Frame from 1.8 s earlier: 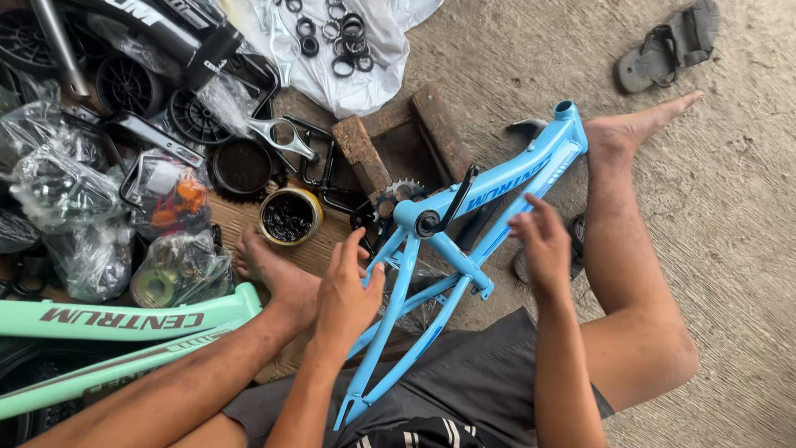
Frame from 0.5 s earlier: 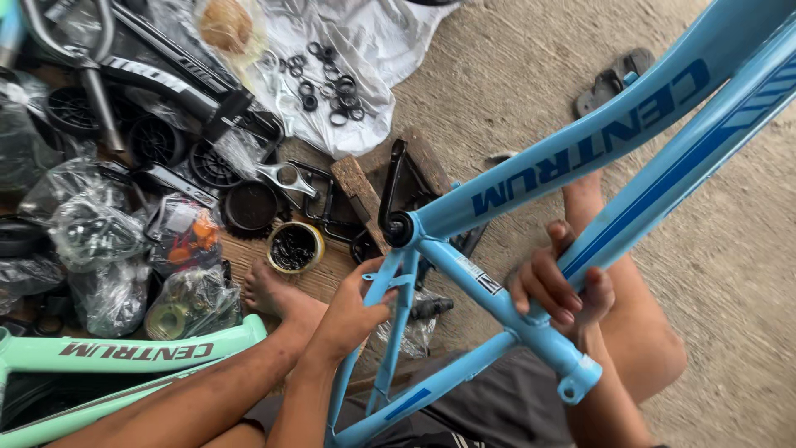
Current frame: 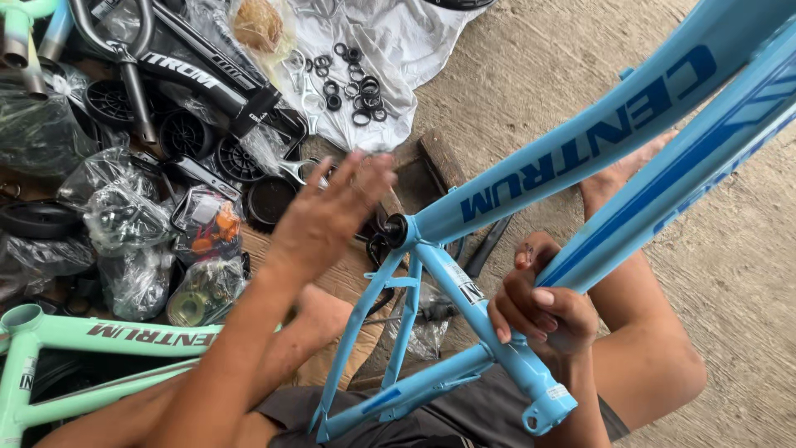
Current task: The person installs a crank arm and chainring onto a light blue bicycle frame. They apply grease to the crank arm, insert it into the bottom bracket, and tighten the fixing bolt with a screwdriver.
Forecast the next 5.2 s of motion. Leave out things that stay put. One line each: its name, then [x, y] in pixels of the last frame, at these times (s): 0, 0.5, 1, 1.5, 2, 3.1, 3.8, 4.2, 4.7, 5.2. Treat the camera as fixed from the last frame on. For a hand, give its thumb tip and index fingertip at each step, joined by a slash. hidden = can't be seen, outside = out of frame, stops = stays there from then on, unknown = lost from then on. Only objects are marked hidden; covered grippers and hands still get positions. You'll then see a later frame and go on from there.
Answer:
light blue bicycle frame: [466, 286] [458, 288] [449, 295] [449, 293] [447, 292] [454, 284] [449, 261] [453, 261] stops
black crank arm with chainring: [381, 229] [363, 238] [376, 235] [381, 234] [378, 250] [373, 233] [381, 235] [391, 238] [409, 241] [409, 240]
left hand: [346, 218]/[379, 186] [305, 233]/[330, 211] [376, 247]/[371, 230] [373, 245]/[356, 179] [373, 243]/[362, 170] [380, 245]/[382, 189] [392, 235]/[391, 196] [405, 236]/[397, 210] [428, 248]/[413, 234] [429, 249]/[411, 252]
right hand: [544, 292]/[525, 261] [529, 292]/[510, 261] [528, 307]/[505, 272] [530, 302]/[507, 268] [528, 301]/[506, 268] [549, 293]/[537, 268] [495, 247]/[476, 232] [484, 244]/[467, 234] [503, 279]/[502, 275] [438, 324]/[432, 302]

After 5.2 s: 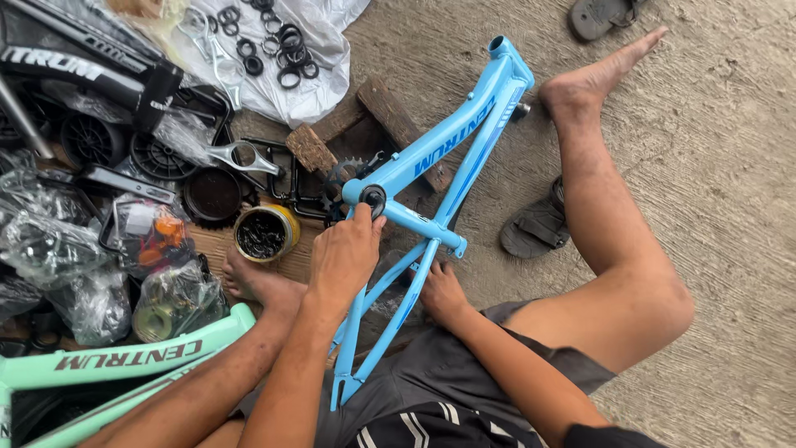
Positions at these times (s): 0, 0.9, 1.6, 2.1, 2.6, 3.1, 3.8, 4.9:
light blue bicycle frame: [417, 224] [415, 217] [416, 215] [417, 216] [412, 214] [412, 216] [419, 206] [422, 208]
black crank arm with chainring: [371, 204] [373, 203] [373, 206] [373, 205] [370, 208] [368, 207] [375, 202] [384, 189]
black-handled screwdriver: hidden [459, 266] [429, 261] [434, 261] [458, 233] [465, 218] [473, 226] [503, 156]
small clear plastic bag: [391, 286] [443, 287] [443, 275] stops
left hand: [383, 218]/[365, 224] [380, 219]/[366, 228] [377, 219]/[363, 230] [376, 220]/[355, 233] [373, 222]/[350, 230] [368, 221]/[346, 227] [376, 216]/[354, 216] [400, 201]/[378, 204]
right hand: [418, 285]/[408, 264] [478, 297]/[470, 264] [436, 302]/[435, 266] [441, 298]/[438, 266] [472, 264]/[457, 235] [475, 245]/[455, 220] [477, 252]/[478, 223] [479, 157]/[481, 161]

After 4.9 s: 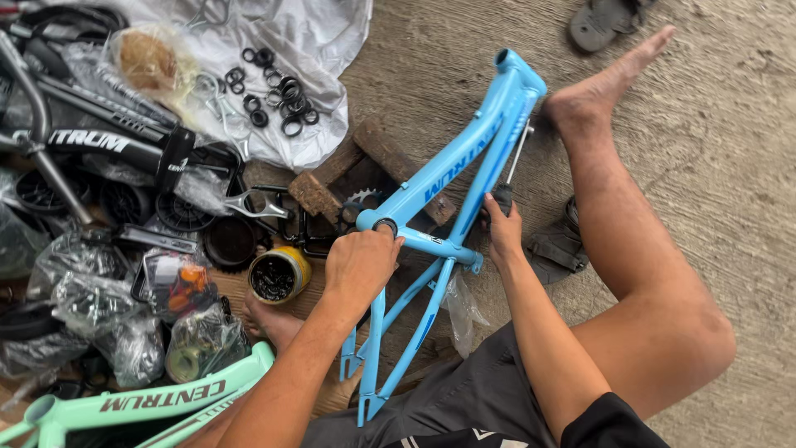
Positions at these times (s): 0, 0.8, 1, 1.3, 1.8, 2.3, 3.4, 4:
light blue bicycle frame: [428, 243] [390, 174] [372, 167] [359, 185] [363, 195] [356, 193] [325, 162] [328, 132]
black crank arm with chainring: [386, 229] [326, 208] [325, 219] [322, 239] [324, 235] [327, 228] [297, 216] [306, 181]
black-handled screwdriver: [506, 184] outside [341, 18] [314, 54] [331, 81] [461, 177] [366, 188] [345, 146]
left hand: [402, 240]/[381, 244] [338, 209]/[323, 228] [333, 217]/[326, 242] [329, 238]/[323, 259] [322, 229]/[321, 245] [322, 220]/[317, 228] [296, 226]/[287, 207] [311, 184]/[298, 161]
right hand: [484, 186]/[488, 188] [394, 44]/[412, 24] [333, 57]/[349, 34] [312, 93]/[327, 73] [328, 117]/[344, 89] [477, 207]/[487, 172] [390, 183]/[398, 162] [366, 151]/[375, 128]

